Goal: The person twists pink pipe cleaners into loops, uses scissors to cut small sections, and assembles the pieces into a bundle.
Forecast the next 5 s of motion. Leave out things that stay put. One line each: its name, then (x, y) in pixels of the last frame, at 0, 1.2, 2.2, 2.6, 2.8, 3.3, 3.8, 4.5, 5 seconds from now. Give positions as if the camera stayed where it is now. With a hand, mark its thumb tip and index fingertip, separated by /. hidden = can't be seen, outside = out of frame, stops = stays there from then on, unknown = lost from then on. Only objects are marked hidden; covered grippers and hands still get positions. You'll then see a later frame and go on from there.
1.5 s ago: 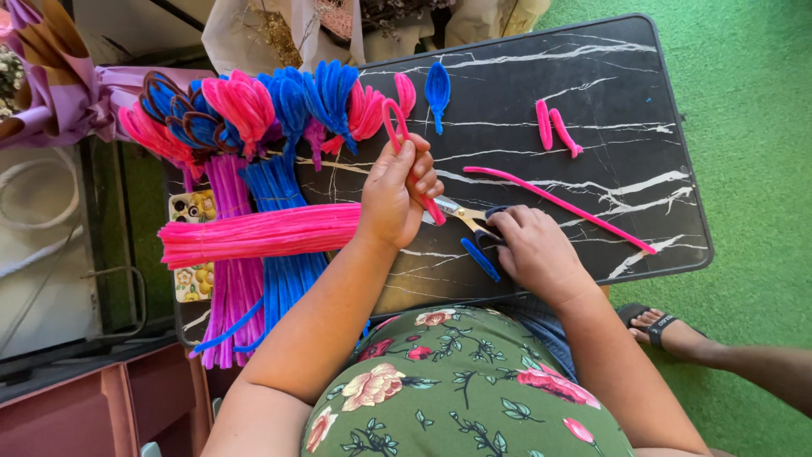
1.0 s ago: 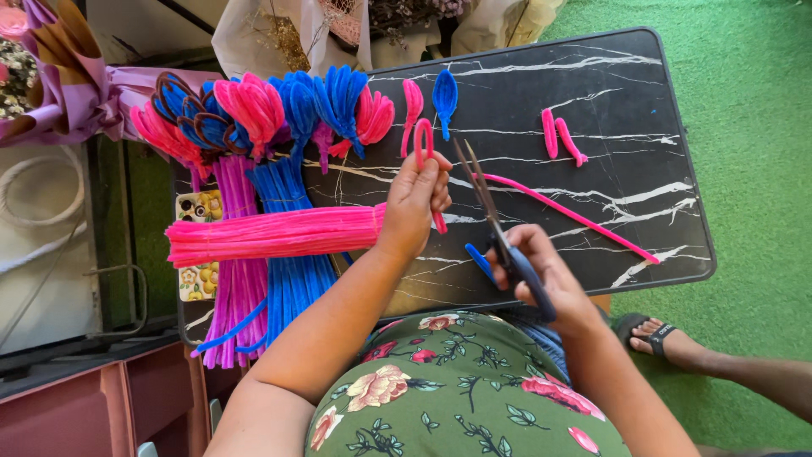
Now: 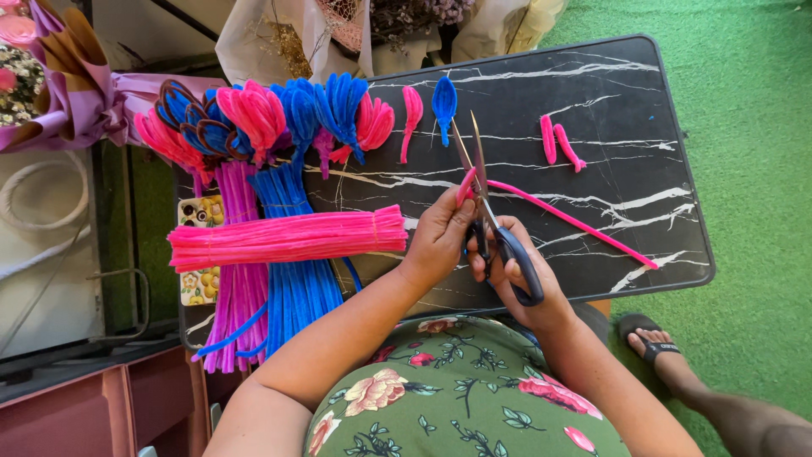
pink pipe cleaner: (464, 190) (474, 223) (455, 222) (448, 252) (424, 209) (415, 215) (413, 206) (411, 222) (416, 212)
short pink pipe cleaner piece: hidden hidden (466, 256) (485, 232) (466, 207) (457, 213) (458, 227) (460, 236) (539, 165)
left hand: (466, 201)/(479, 203) (470, 233)/(483, 235) (453, 234)/(477, 229) (465, 261)/(470, 254) (445, 218)/(447, 212) (445, 206)/(441, 204) (442, 198)/(443, 203) (447, 220)/(453, 209) (442, 198)/(452, 186)
right hand: (510, 267)/(491, 231) (511, 263)/(515, 235) (495, 226)/(491, 229) (515, 210)/(510, 212) (502, 223)/(500, 221) (466, 237)/(458, 237) (472, 247)/(467, 256) (474, 262)/(468, 270) (548, 194)/(547, 199)

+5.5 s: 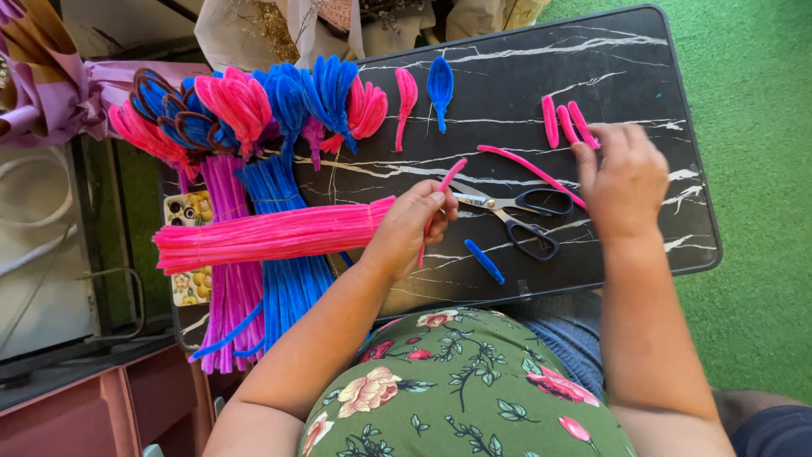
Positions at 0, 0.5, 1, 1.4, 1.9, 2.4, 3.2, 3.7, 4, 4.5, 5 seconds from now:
pink pipe cleaner: (434, 207) (460, 218) (459, 195) (460, 203) (456, 216) (462, 226) (497, 99) stops
pink pipe cleaner: (558, 185) (558, 185) (558, 185) (558, 185) (558, 185) (558, 185) (591, 211) (515, 193) (540, 198) (447, 163) (451, 179)
left hand: (443, 195)/(453, 206) (461, 222)/(472, 229) (448, 195)/(447, 188) (451, 193)/(450, 189) (441, 188)/(439, 189) (448, 200)/(451, 192) (421, 184)/(431, 174) (525, 232)/(525, 174) (508, 240)/(519, 238) (411, 152)/(419, 149) (406, 154)/(415, 150)
right hand: (579, 141)/(590, 130) (505, 180)/(498, 170) (471, 219)/(466, 219) (454, 230)/(448, 230) (463, 240)/(456, 247) (469, 248)/(463, 255) (495, 156)/(503, 141) (496, 159)/(495, 141) (605, 124)/(622, 102) (512, 203)/(509, 200) (481, 223)/(479, 218)

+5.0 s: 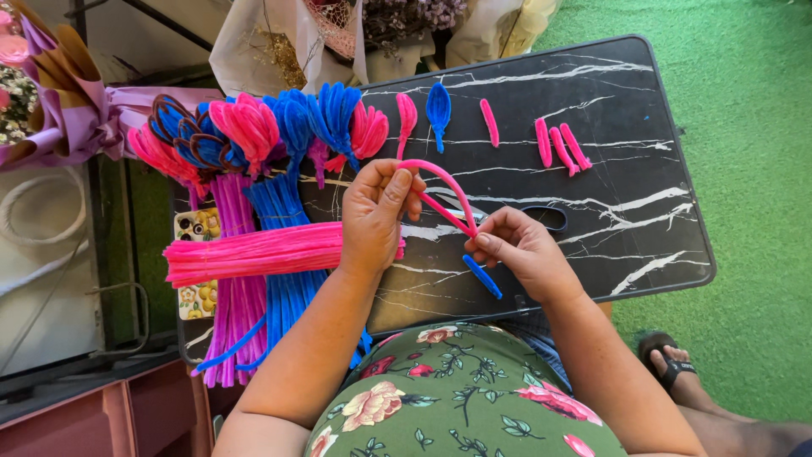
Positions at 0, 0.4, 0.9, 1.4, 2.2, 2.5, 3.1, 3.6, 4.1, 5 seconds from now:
pink pipe cleaner: (440, 194) (438, 212) (438, 223) (442, 212) (439, 210) (439, 206) (443, 216) (447, 224) (449, 226) (452, 218)
left hand: (404, 173)/(413, 169) (392, 167)/(394, 169) (402, 168)/(393, 176) (439, 189)/(459, 192) (433, 182)/(454, 187) (419, 176)/(440, 157) (408, 174)/(403, 158) (405, 175)/(402, 178) (409, 193)/(416, 175) (407, 176)/(410, 160)
right hand: (477, 238)/(475, 234) (478, 256)/(482, 246) (469, 268)/(478, 262) (463, 261)/(468, 252) (463, 259)/(449, 266) (467, 253)/(457, 269) (471, 250)/(461, 268) (479, 263)/(473, 283) (485, 266)/(476, 288) (488, 263)/(477, 283)

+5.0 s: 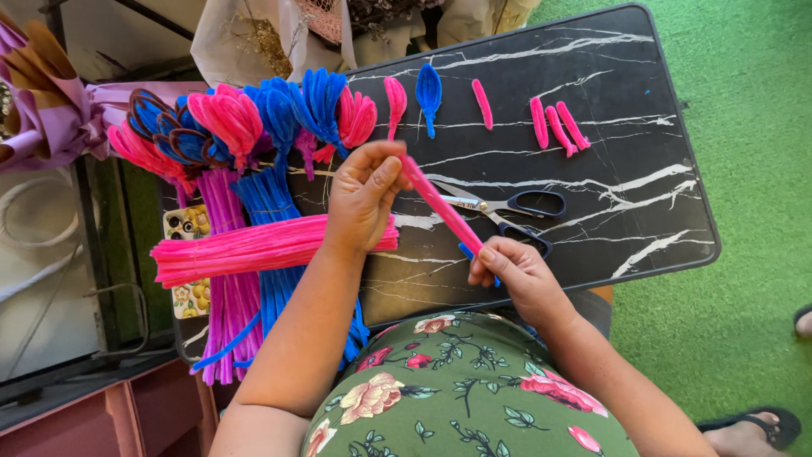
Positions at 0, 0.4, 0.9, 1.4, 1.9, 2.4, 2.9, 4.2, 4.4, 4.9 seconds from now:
black-handled scissors: (488, 207) (488, 207) (488, 209) (515, 217) (475, 251) (480, 249) (479, 230) (492, 218) (487, 213) (487, 213)
pink pipe cleaner: (441, 206) (441, 194) (417, 185) (404, 190) (424, 194) (436, 184) (457, 205) (454, 211) (471, 228) (447, 237)
left hand: (394, 163)/(397, 146) (435, 176)/(456, 186) (410, 163)/(424, 176) (406, 173)/(423, 186) (431, 185)/(445, 196) (443, 194)/(462, 197) (463, 219)/(477, 222) (453, 225)/(471, 232) (473, 240)/(479, 257) (468, 264)/(469, 255)
right hand: (482, 250)/(472, 271) (469, 245)/(463, 262) (520, 235)/(516, 208) (536, 256)/(532, 222) (493, 299)/(482, 251) (492, 285)/(486, 246) (490, 274)/(483, 233) (507, 236)/(509, 215) (483, 220)/(478, 206) (502, 215)/(501, 205)

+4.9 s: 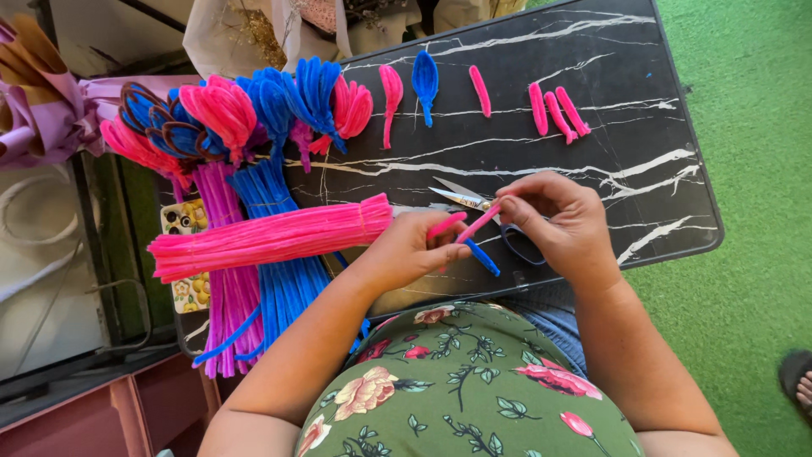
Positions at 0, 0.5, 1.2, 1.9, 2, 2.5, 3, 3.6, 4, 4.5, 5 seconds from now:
pink pipe cleaner: (444, 227) (408, 196) (401, 205) (402, 204) (399, 200) (405, 204) (453, 195) (439, 196) (438, 195) (439, 199) (436, 203)
short pink pipe cleaner piece: (478, 223) (457, 200) (456, 212) (453, 222) (450, 212) (488, 86) stops
left hand: (466, 254)/(467, 245) (452, 203)/(448, 204) (443, 198)/(440, 195) (439, 196)/(444, 195) (436, 186)/(441, 185) (408, 182)/(423, 190) (453, 206)/(461, 216) (434, 186)/(431, 177) (431, 182)/(427, 179) (424, 186)/(435, 166) (419, 184)/(424, 176)
right hand: (500, 203)/(498, 194) (471, 222)/(470, 218) (467, 237)/(467, 244) (466, 246)/(463, 253) (462, 236)/(460, 242) (495, 108)/(509, 110) (473, 174)/(467, 170) (456, 204)/(453, 203) (448, 212)/(447, 207) (460, 220)/(455, 208) (455, 225)/(452, 213)

